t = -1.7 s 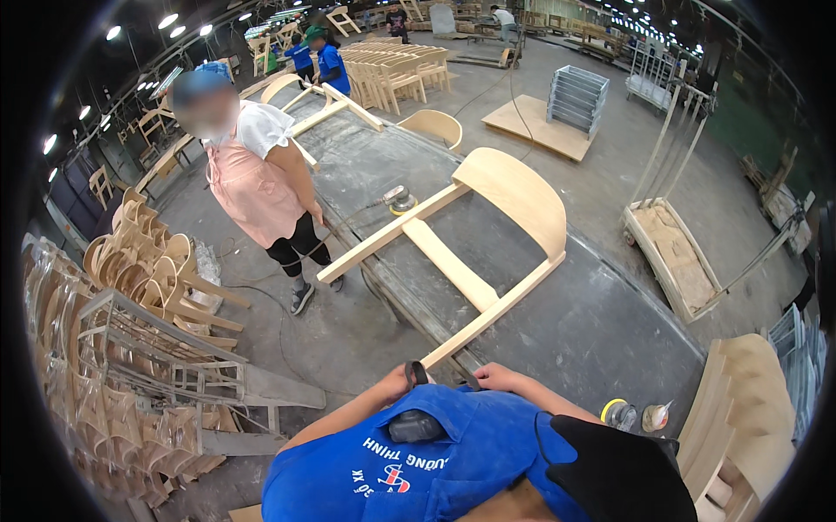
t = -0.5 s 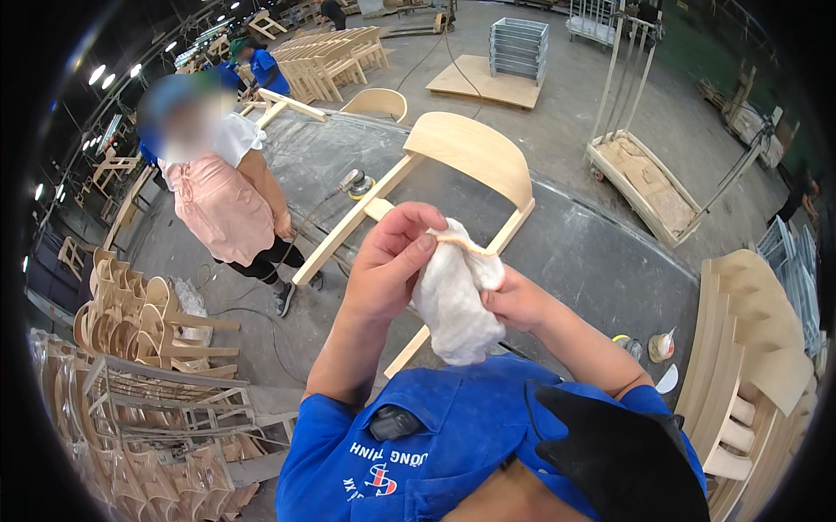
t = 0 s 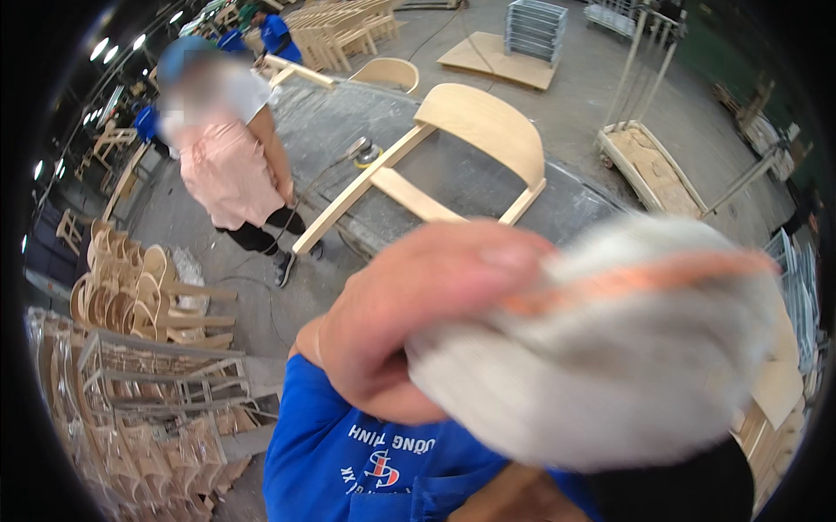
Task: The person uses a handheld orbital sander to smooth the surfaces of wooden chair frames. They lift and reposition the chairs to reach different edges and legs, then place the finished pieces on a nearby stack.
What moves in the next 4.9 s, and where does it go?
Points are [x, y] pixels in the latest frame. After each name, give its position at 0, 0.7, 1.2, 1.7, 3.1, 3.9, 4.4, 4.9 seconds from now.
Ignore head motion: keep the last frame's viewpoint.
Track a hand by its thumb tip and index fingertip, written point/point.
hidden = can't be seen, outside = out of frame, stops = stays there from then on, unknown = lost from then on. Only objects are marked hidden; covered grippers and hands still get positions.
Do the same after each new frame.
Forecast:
white cloth with orange trim: [601, 346] [638, 444] [648, 415] [641, 361] [540, 510] [556, 470] [569, 451] [597, 427]
left hand: [493, 379]/[467, 189] [428, 521]/[363, 478] [460, 487]/[440, 442] [494, 444]/[479, 378] [512, 475]/[543, 484] [482, 457]/[501, 457] [508, 419]/[516, 418] [484, 387]/[470, 384]
right hand: [691, 448]/[641, 328] outside [750, 484]/outside [802, 388]/[803, 386] [753, 420]/[682, 452] [693, 511]/outside [687, 513]/outside outside

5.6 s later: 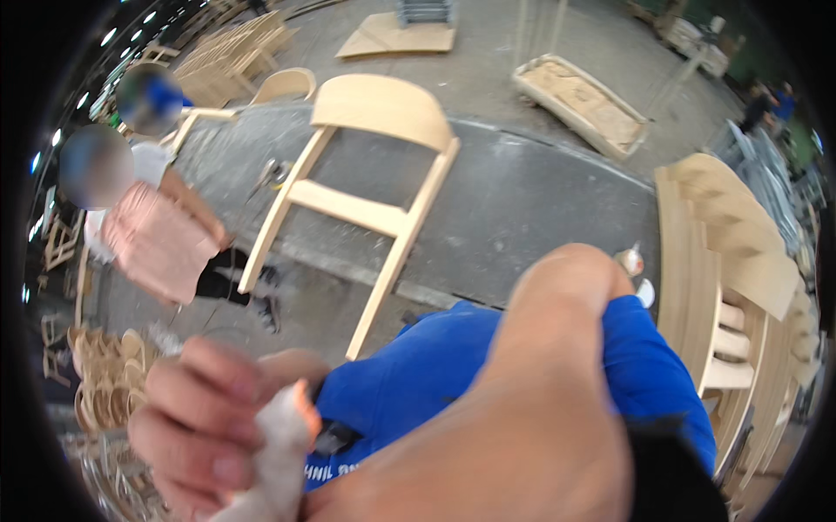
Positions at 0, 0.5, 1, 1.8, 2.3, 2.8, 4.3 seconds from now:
white cloth with orange trim: [274, 463] [437, 499] [469, 510] [357, 285] hidden hidden hidden
left hand: outside/[254, 520] [378, 470]/[320, 498] [342, 495]/[307, 504] [346, 278]/[355, 262] [401, 330]/[401, 322] [393, 339]/[402, 342] [420, 354]/[422, 347]
right hand: outside outside outside [375, 305]/[368, 298] [397, 323]/[409, 328] [389, 331]/[391, 339] [406, 343]/[403, 348]

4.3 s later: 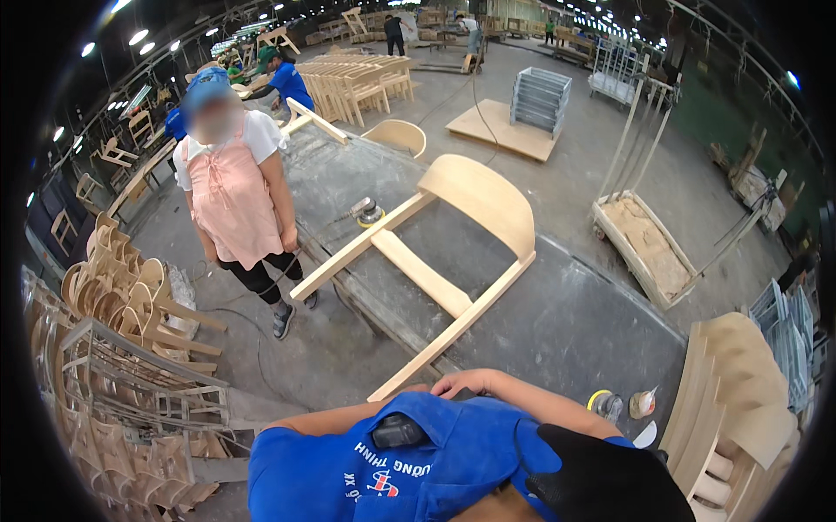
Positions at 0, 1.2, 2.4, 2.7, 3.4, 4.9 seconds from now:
left hand: [434, 421]/[436, 416] [414, 366]/[408, 354] [448, 292]/[456, 272] [451, 294]/[455, 280] [458, 326]/[455, 322] outside
right hand: [435, 405]/[427, 408] [728, 486]/[712, 484] [560, 346]/[553, 339] [572, 331]/[566, 331] [585, 344]/[573, 343] unknown

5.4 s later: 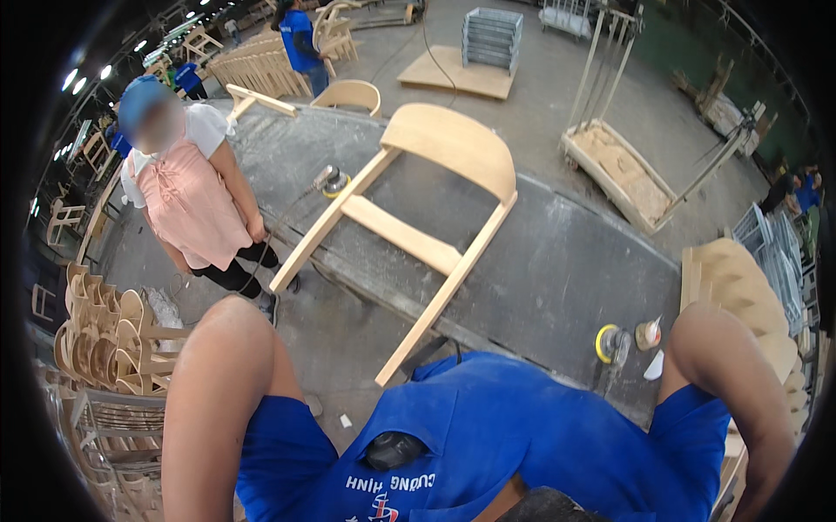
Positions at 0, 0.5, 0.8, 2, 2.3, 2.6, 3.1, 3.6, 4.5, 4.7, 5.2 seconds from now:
wooden chair back frame: [752, 386] [752, 386] [752, 386] [752, 386] [752, 386] [752, 386] [737, 391] [734, 391] hidden hidden hidden

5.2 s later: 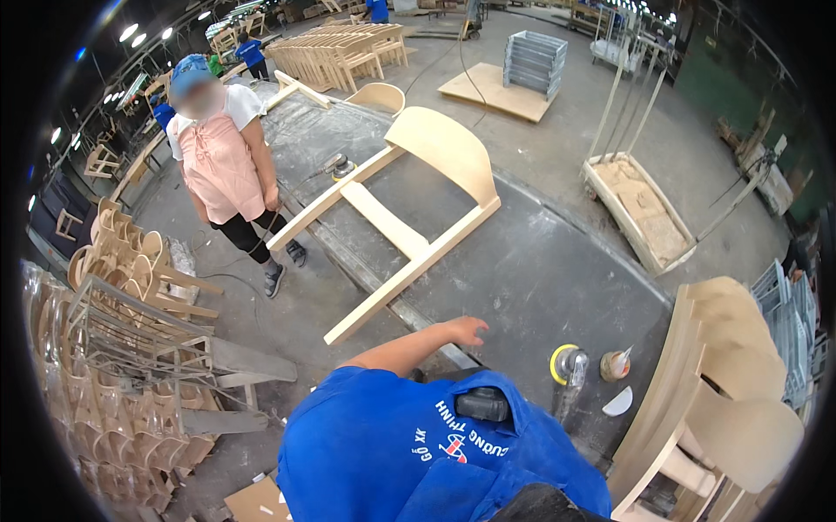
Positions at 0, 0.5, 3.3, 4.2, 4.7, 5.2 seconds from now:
wooden chair back frame: hidden hidden [416, 150] [407, 145] [223, 153] [464, 161]
left hand: [479, 345]/[486, 328] [475, 254]/[485, 220] [350, 157]/[352, 83] [336, 142]/[328, 42] [278, 76]/[306, 52] [308, 49]/[324, 50]

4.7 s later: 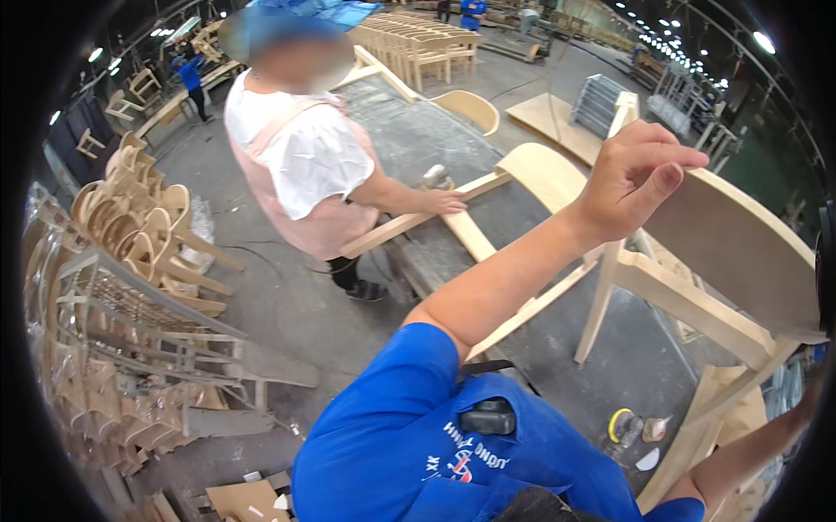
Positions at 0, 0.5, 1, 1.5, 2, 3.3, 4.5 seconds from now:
wooden chair back frame: [692, 298] [701, 304] [719, 340] [715, 338] [694, 308] [687, 275] [681, 270]
orbital sander with yellow pad: [626, 427] [626, 427] [626, 427] [626, 427] [626, 427] [623, 429] [795, 351]
left hand: [691, 182]/[699, 163] [610, 96]/[620, 107] [566, 72]/[585, 75] [567, 77]/[587, 81] [575, 86]/[590, 126] [676, 72]/[669, 98] [656, 63]/[656, 73]

